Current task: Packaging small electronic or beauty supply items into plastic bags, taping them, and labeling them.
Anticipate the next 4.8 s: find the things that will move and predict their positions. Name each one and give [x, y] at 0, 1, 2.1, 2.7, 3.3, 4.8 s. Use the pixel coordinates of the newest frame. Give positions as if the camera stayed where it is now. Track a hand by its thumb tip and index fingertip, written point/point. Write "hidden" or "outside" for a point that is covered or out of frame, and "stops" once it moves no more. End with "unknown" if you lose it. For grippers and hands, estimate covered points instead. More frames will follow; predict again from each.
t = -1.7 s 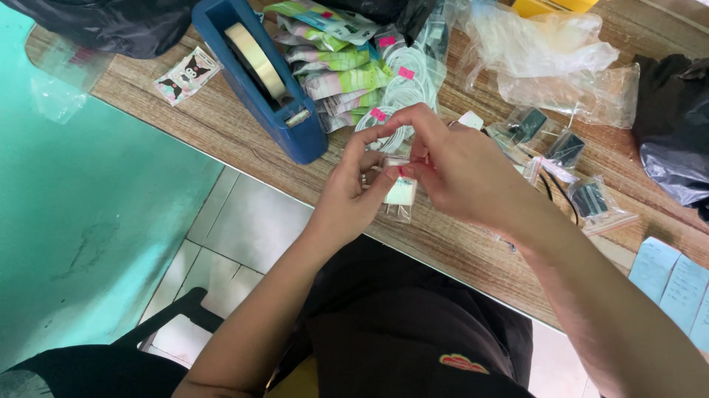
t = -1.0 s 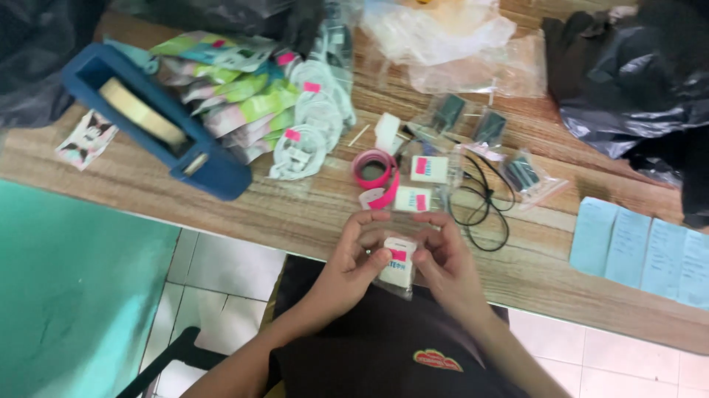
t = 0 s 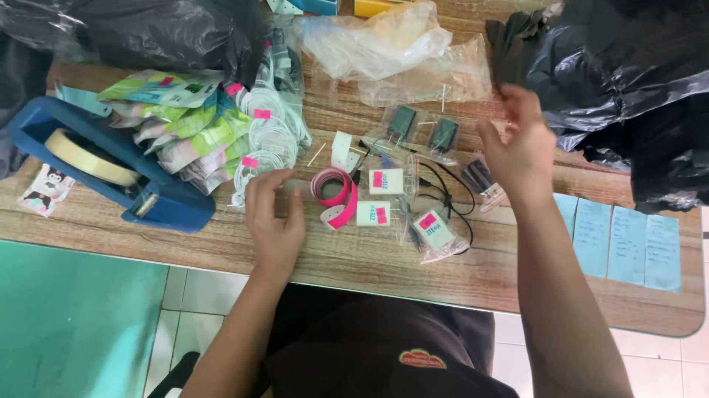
clear plastic bag: [430, 77] [464, 93] [352, 303] [337, 218] [332, 232] [347, 234]
left hand: [298, 194]/[291, 173] [327, 179]/[304, 137] [367, 235]/[366, 241] [322, 192]/[314, 176] [313, 193]/[306, 183] [367, 205]/[358, 153]
right hand: [482, 125]/[508, 89] [535, 114]/[548, 100] [401, 219]/[393, 222] [362, 211]/[391, 194] [373, 195]/[382, 187] [417, 177]/[422, 170]

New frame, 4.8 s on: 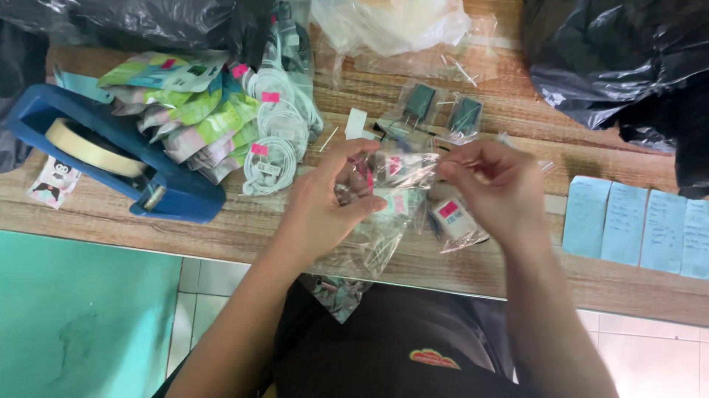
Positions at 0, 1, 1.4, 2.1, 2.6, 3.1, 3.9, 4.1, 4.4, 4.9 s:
white ZTE charger with pink label: [453, 218] [453, 218] [453, 218] [453, 218] [453, 218] [453, 218] [499, 191] [497, 199] [494, 216] [561, 192]
clear plastic bag: [366, 232] [393, 233] [394, 230] [387, 222] [386, 243] [399, 224] [409, 240] [409, 252] [415, 251] [446, 262]
left hand: [386, 202]/[376, 146] [408, 188]/[433, 161] [399, 192]/[434, 165] [390, 183]/[415, 152] [403, 207]/[408, 203] [400, 190]/[401, 189] [430, 214]/[435, 208] [442, 213]/[445, 210] [462, 194]/[450, 204] [465, 202]/[475, 198]
right hand: [440, 169]/[446, 162] [496, 200]/[459, 179] [500, 205]/[458, 178] [438, 203]/[432, 171] [432, 234]/[422, 206] [456, 237]/[487, 203] [536, 214]/[517, 177] [548, 205]/[505, 189] [557, 224]/[493, 221] [584, 228]/[631, 170]

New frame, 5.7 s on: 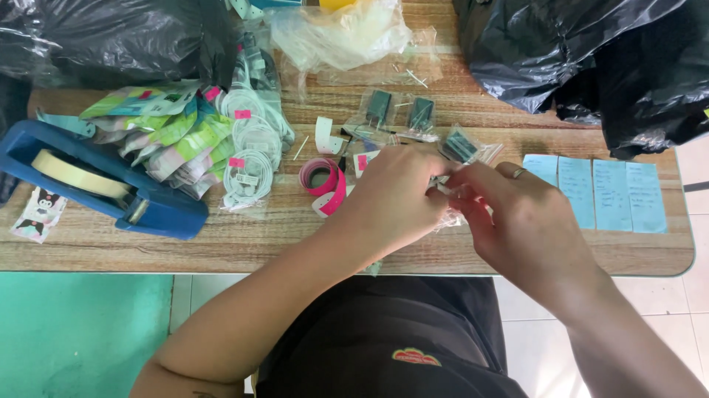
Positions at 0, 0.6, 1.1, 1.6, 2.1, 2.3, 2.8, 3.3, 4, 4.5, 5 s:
white ZTE charger with pink label: hidden hidden [402, 170] [374, 172] [368, 171] [377, 172] [390, 168] [371, 164] [393, 169] [384, 170] [382, 169]
clear plastic bag: [427, 227] [402, 183] [386, 157] [376, 151] [363, 147] [381, 147] [390, 151] [365, 144] [403, 142] [389, 162] [396, 152]
left hand: [443, 195]/[459, 179] [426, 196]/[428, 202] [368, 196]/[349, 198] [402, 171]/[352, 136] [403, 172]/[348, 143] [414, 179]/[357, 141] [395, 161]/[389, 160] [376, 149]/[368, 151] [417, 188]/[392, 172] [386, 144]/[381, 150] [416, 173]/[384, 158]
right hand: [467, 201]/[460, 186] [442, 214]/[449, 210] [431, 192]/[430, 190] [409, 200]/[415, 197] [407, 190]/[467, 191] [388, 197]/[418, 167] [410, 195]/[477, 201] [412, 195]/[415, 178] [416, 188]/[429, 204] [401, 200]/[415, 195] [409, 203]/[420, 201]

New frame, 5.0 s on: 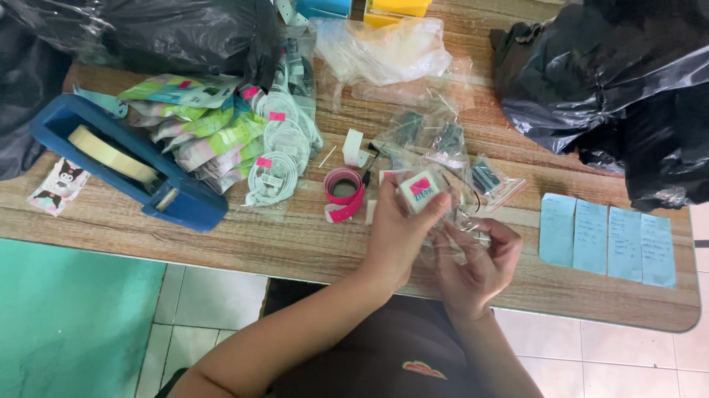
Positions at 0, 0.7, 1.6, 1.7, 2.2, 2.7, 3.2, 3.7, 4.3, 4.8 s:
white ZTE charger with pink label: [421, 192] [446, 198] [446, 205] [448, 204] [434, 198] [309, 141] [271, 147] [340, 152] [371, 163] [380, 176]
clear plastic bag: [432, 177] [455, 183] [457, 192] [460, 197] [453, 209] [351, 156] [320, 165] [381, 161] [398, 163] [400, 169]
left hand: [453, 200]/[417, 180] [459, 216]/[446, 205] [452, 221]/[445, 214] [467, 230]/[449, 219] [460, 208]/[451, 215] [324, 144]/[327, 149] [276, 145]/[278, 147] [331, 145]/[334, 150] [347, 147]/[352, 141] [361, 147]/[356, 144]
right hand: [438, 228]/[450, 227] [456, 233]/[468, 243] [446, 242]/[462, 244] [451, 234]/[465, 245] [437, 237]/[453, 242] [410, 201]/[419, 183] [371, 199]/[367, 179] [411, 205]/[408, 205] [415, 211]/[425, 184] [419, 216]/[422, 201]

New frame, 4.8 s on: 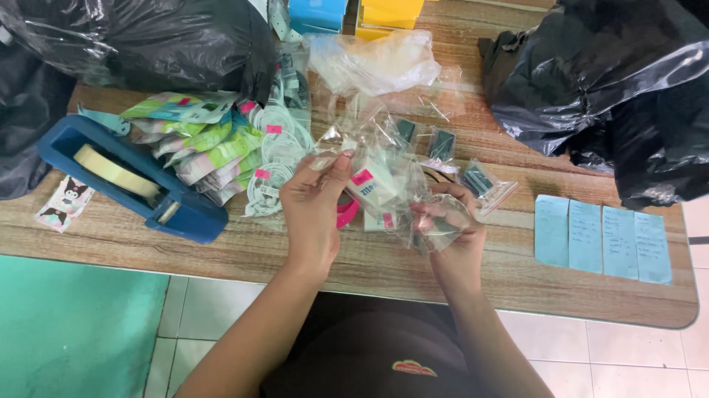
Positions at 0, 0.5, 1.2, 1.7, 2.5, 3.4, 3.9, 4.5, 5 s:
white ZTE charger with pink label: [371, 184] [390, 179] [417, 185] [408, 179] [420, 168] [303, 109] [294, 115] [333, 127] [343, 135]
white ZTE charger with pink label: [380, 220] [380, 220] [380, 220] [380, 220] [380, 220] [380, 220] [399, 230] [420, 218] [431, 199]
clear plastic bag: [390, 177] [392, 181] [393, 175] [406, 182] [413, 179] [328, 134] [326, 132] [355, 147] [364, 156]
left hand: [352, 157]/[347, 154] [342, 159]/[351, 165] [372, 174]/[353, 164] [397, 190]/[367, 160] [428, 230]/[393, 189] [317, 125]/[309, 123] [308, 129]/[297, 128] [347, 144]/[332, 133] [355, 152]/[344, 138]
right hand: [410, 222]/[413, 207] [397, 221]/[413, 199] [414, 214]/[423, 215] [393, 222]/[399, 222] [421, 213]/[413, 199] [429, 209]/[419, 196] [392, 246]/[401, 214] [404, 229]/[425, 201] [429, 221]/[455, 187]

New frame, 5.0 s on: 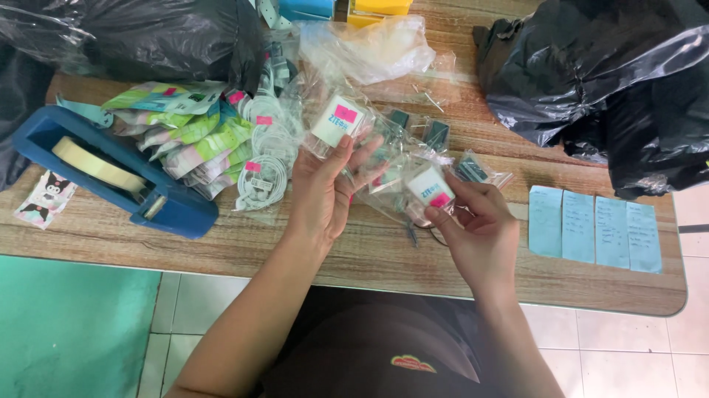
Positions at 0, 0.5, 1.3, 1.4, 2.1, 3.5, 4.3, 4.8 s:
white ZTE charger with pink label: [338, 122] [348, 123] [365, 135] [365, 138] [397, 153] [388, 209] [378, 193] [386, 202]
white ZTE charger with pink label: [430, 188] [426, 186] [429, 173] [423, 173] [432, 206] [400, 242] [389, 217] [407, 225]
clear plastic bag: [360, 144] [364, 143] [371, 142] [376, 143] [408, 176] [396, 234] [381, 220] [401, 229]
left hand: [351, 140]/[339, 126] [395, 168]/[370, 136] [419, 209]/[368, 149] [420, 213]/[368, 153] [426, 242]/[401, 164] [402, 288]/[368, 239] [407, 282]/[398, 291] [383, 226]/[374, 222]
right hand: [427, 210]/[454, 175] [432, 207]/[450, 196] [424, 200]/[443, 217] [423, 201]/[437, 209] [432, 225]/[458, 215] [404, 256]/[409, 238] [403, 227]/[416, 239] [421, 238]/[443, 245]

